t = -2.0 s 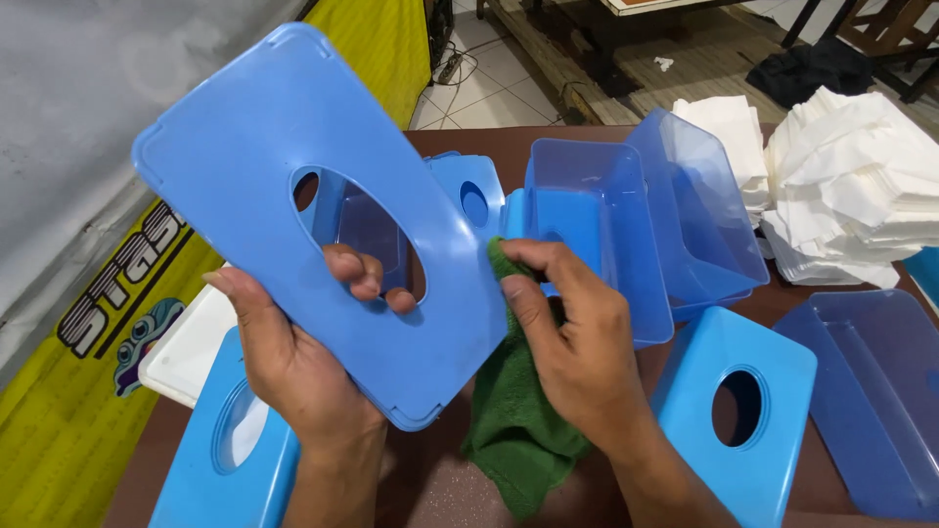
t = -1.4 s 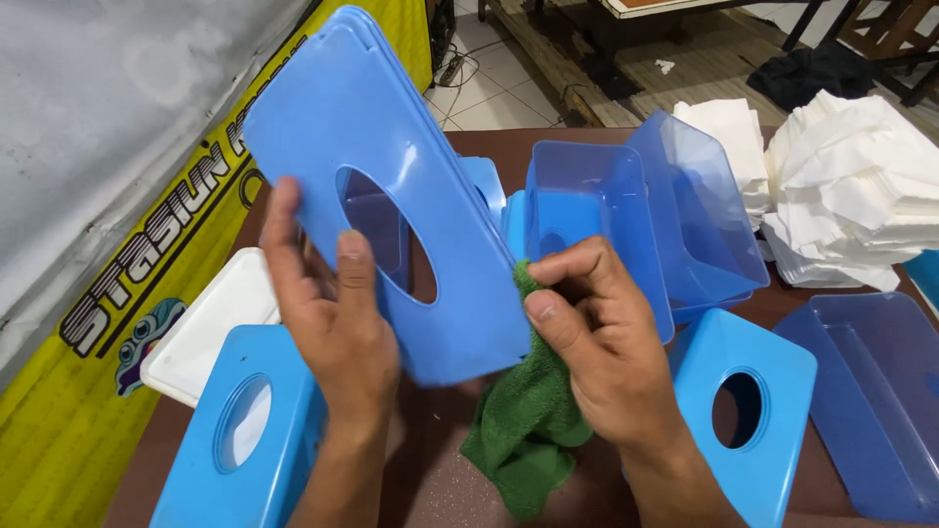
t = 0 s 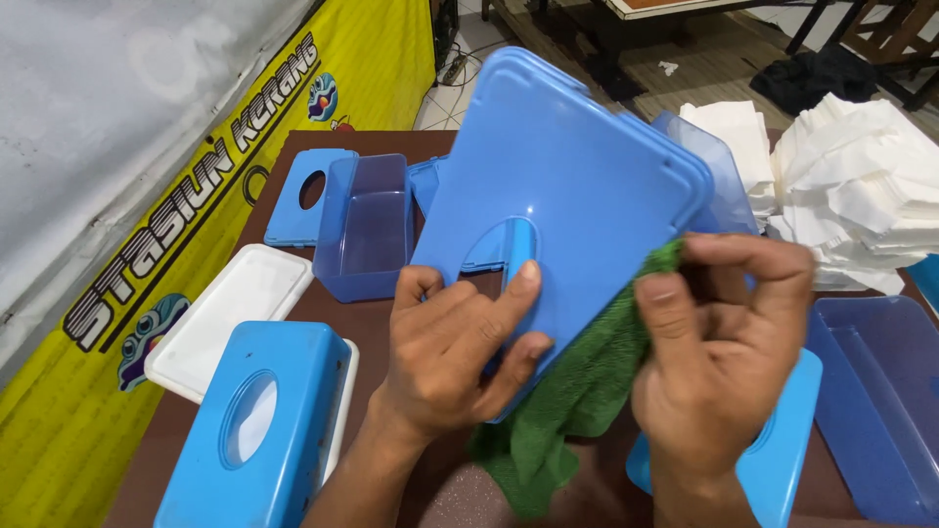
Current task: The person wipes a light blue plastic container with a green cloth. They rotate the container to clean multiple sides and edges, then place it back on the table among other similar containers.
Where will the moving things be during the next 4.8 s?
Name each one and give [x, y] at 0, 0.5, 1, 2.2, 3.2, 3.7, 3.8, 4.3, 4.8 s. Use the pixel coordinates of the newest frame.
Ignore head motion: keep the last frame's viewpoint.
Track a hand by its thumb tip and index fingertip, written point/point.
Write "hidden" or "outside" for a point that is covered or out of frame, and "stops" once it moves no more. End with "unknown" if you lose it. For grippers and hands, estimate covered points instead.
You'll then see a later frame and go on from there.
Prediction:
light blue tissue box lid with oval hole: [546, 227] [574, 242] [505, 217] [353, 216] [558, 251] [571, 251] [536, 250] [418, 263] [390, 265]
green cloth: [572, 389] [616, 382] [542, 406] [483, 439] [580, 394] [593, 383] [569, 396] [530, 429] [532, 429]
left hand: [541, 332]/[530, 268] [561, 354]/[559, 292] [495, 306]/[487, 247] [335, 242]/[320, 200] [529, 334]/[539, 268] [542, 324]/[541, 251] [526, 310]/[506, 231] [475, 302]/[441, 237] [494, 308]/[456, 243]
right hand: [650, 269]/[710, 258] [762, 259]/[795, 259] [558, 310]/[593, 289] [422, 389]/[458, 371] [637, 288]/[696, 292] [692, 273]/[744, 278] [618, 304]/[668, 296] [541, 351]/[564, 349] [552, 355]/[565, 331]

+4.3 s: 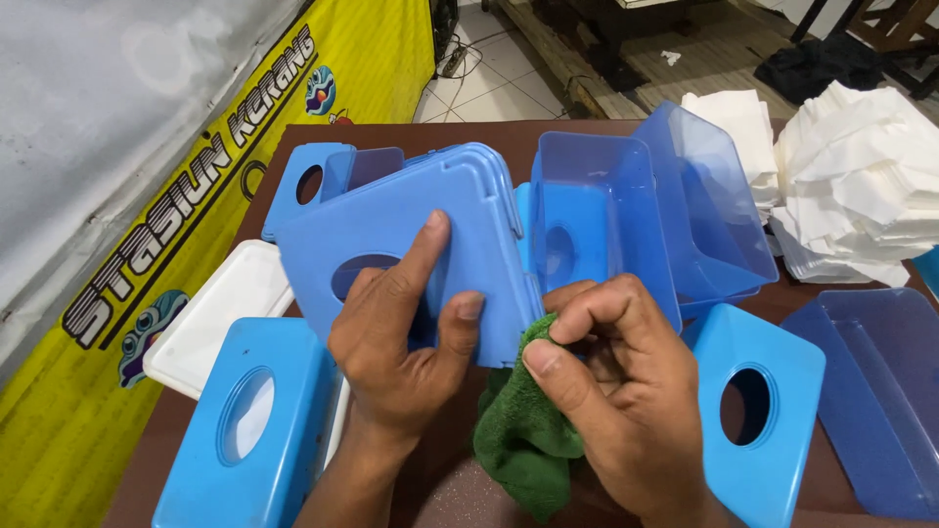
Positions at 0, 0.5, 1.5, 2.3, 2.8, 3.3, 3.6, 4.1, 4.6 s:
light blue tissue box lid with oval hole: [411, 257] [380, 258] [384, 251] [391, 261] [396, 262] [388, 255] [361, 263] [390, 263] [382, 263]
green cloth: [525, 425] [528, 425] [520, 428] [506, 422] [530, 413] [520, 427] [520, 432] [527, 426] [529, 427]
left hand: [470, 296]/[434, 230] [488, 303]/[449, 236] [462, 289]/[414, 223] [452, 284]/[398, 227] [472, 290]/[421, 228] [457, 293]/[417, 230] [468, 331]/[434, 264] [465, 308]/[427, 239] [479, 330]/[449, 255]
right hand: [537, 346]/[561, 344] [549, 350]/[562, 326] [531, 355]/[540, 330] [520, 345]/[542, 319] [572, 320]/[574, 301] [540, 347]/[556, 335] [543, 349]/[549, 340] [547, 344]/[570, 331] [548, 333]/[557, 329]

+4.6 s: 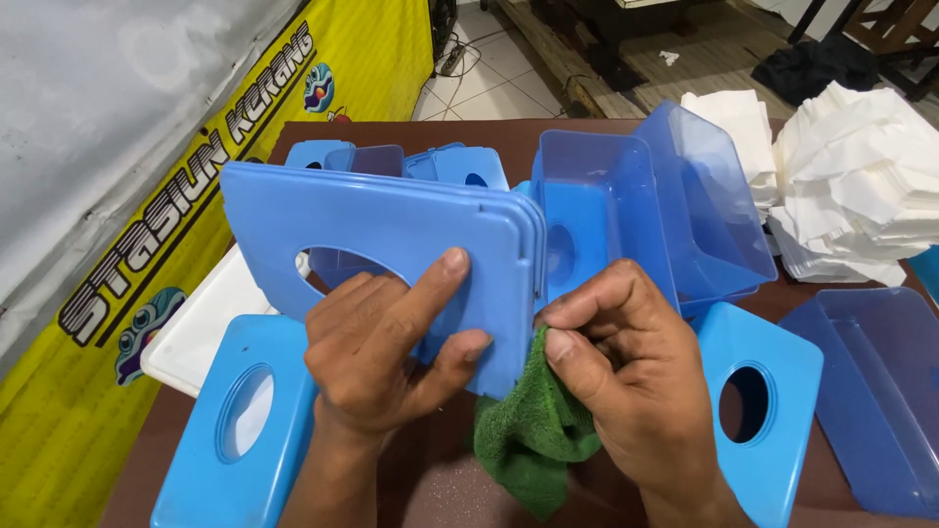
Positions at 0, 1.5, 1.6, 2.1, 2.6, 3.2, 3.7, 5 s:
light blue tissue box lid with oval hole: [384, 264] [453, 239] [440, 241] [472, 249] [457, 266] [459, 270] [468, 285] [383, 256]
green cloth: [531, 428] [492, 431] [481, 433] [512, 416] [544, 413] [524, 416] [530, 422] [446, 444]
left hand: [481, 331]/[452, 255] [415, 262]/[415, 211] [399, 254]/[408, 208] [425, 271]/[432, 220] [507, 355]/[470, 255] [468, 331]/[443, 252] [478, 371]/[455, 276] [330, 281]/[359, 229]
right hand: [550, 334]/[559, 330] [481, 348]/[503, 331] [467, 348]/[484, 330] [552, 306]/[543, 324] [594, 334]/[601, 314] [564, 368]/[567, 346] [564, 325]/[578, 321] [430, 396]/[431, 393]

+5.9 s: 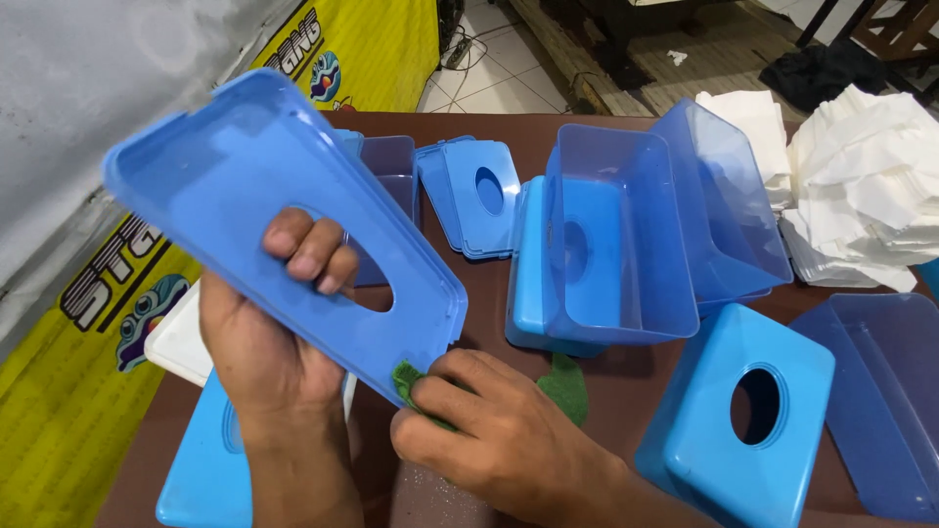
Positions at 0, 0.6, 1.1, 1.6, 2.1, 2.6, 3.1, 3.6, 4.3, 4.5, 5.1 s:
light blue tissue box lid with oval hole: [301, 242] [407, 210] [447, 222] [427, 237] [419, 243] [415, 231] [432, 223] [465, 216] [443, 232] [421, 239] [437, 247]
green cloth: [477, 396] [485, 446] [491, 443] [474, 419] [455, 405] [466, 420] [484, 421] [485, 424] [466, 406] [459, 424] [518, 421]
left hand: [224, 224]/[269, 247] [392, 254]/[374, 163] [445, 278]/[401, 173] [397, 261]/[373, 171] [367, 243]/[369, 164] [348, 233]/[372, 160] [360, 285]/[377, 171] [430, 300]/[446, 175] [359, 287]/[397, 158] [320, 272]/[372, 157] [306, 273]/[388, 161]
right hand: [414, 398]/[421, 436] [451, 404]/[478, 405] [450, 404]/[478, 397] [446, 392]/[444, 411] [432, 404]/[433, 417] [452, 392]/[441, 399] [479, 367]/[464, 372] [472, 382]/[467, 360] [455, 389]/[428, 382] [439, 389]/[419, 400] [519, 298]/[488, 300]

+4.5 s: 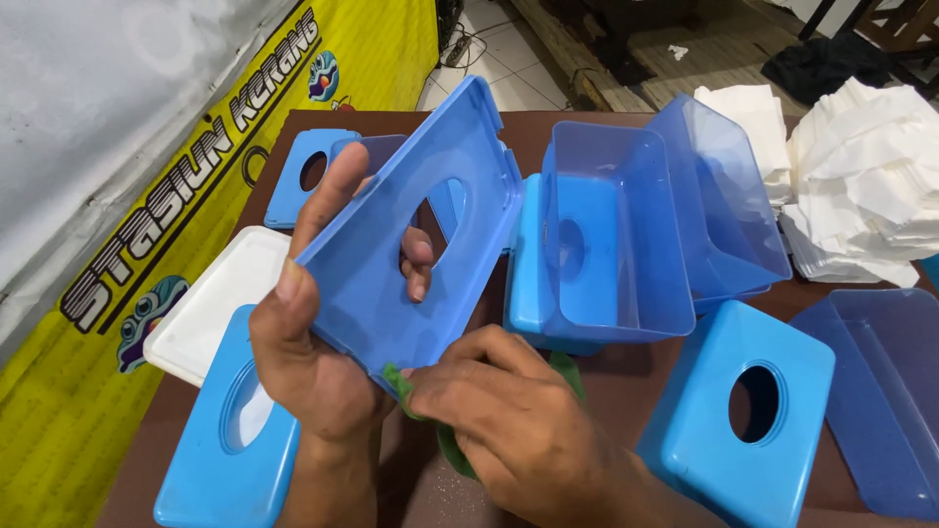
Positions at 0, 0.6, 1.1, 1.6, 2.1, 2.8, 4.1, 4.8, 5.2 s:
light blue tissue box lid with oval hole: [411, 242] [427, 250] [414, 250] [411, 271] [417, 275] [460, 274] [520, 254] [496, 260] [520, 292]
green cloth: [452, 428] [513, 423] [495, 437] [524, 394] [513, 400] [556, 364] [426, 358] [541, 401] [550, 409]
left hand: [306, 277]/[361, 158] [290, 279]/[377, 163] [274, 315]/[367, 166] [246, 314]/[362, 176] [268, 333]/[383, 182] [330, 328]/[429, 218] [363, 305]/[480, 240] [322, 331]/[431, 233] [374, 352]/[485, 262]
right hand: [432, 393]/[411, 404] [514, 299]/[482, 301] [473, 333]/[456, 342] [560, 255]/[536, 239] [531, 283]/[500, 267] [618, 238]/[642, 217] [423, 422]/[406, 403] [588, 262]/[566, 237] [583, 259]/[578, 231]

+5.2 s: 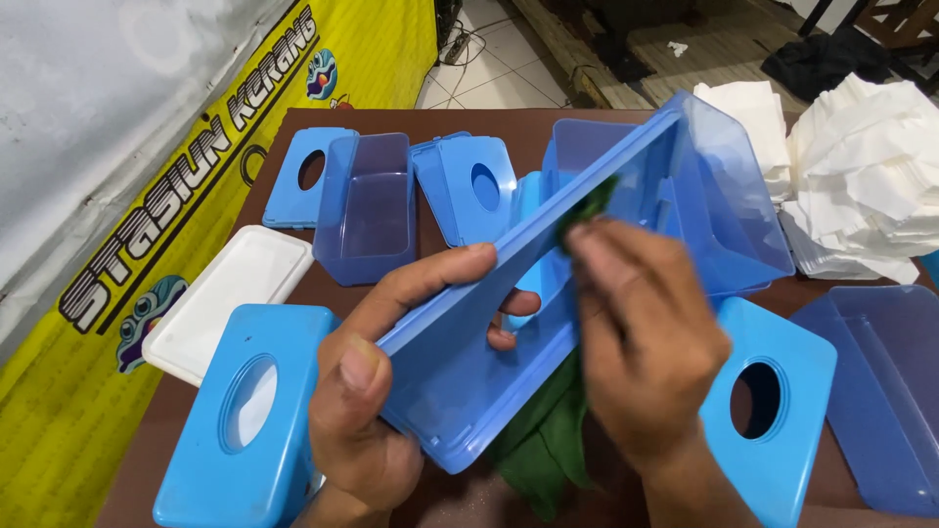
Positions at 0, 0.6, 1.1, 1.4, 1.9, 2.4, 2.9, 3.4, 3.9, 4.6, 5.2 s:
light blue tissue box lid with oval hole: [521, 293] [531, 301] [536, 281] [519, 296] [520, 294] [520, 294] [496, 284] [478, 269] [474, 270] [472, 247] [484, 249]
green cloth: [550, 411] [562, 411] [524, 429] [556, 407] [554, 414] [562, 407] [548, 404] [540, 405] [542, 405] [473, 396] [507, 411]
left hand: [374, 355]/[485, 263] [394, 353]/[510, 275] [420, 335]/[514, 251] [393, 328]/[501, 248] [384, 332]/[489, 244] [382, 325]/[490, 244] [330, 326]/[444, 229] [298, 333]/[415, 224] [280, 346]/[404, 227] [283, 331]/[387, 212] [305, 370]/[402, 233]
right hand: [584, 260]/[578, 232] [632, 246]/[614, 219] [529, 329]/[504, 292] [629, 242]/[606, 212] [612, 251]/[603, 206] [623, 231]/[627, 183] [586, 240]/[572, 198] [582, 241]/[578, 196] [604, 241]/[591, 211] [417, 428]/[408, 401] [493, 350]/[477, 357]

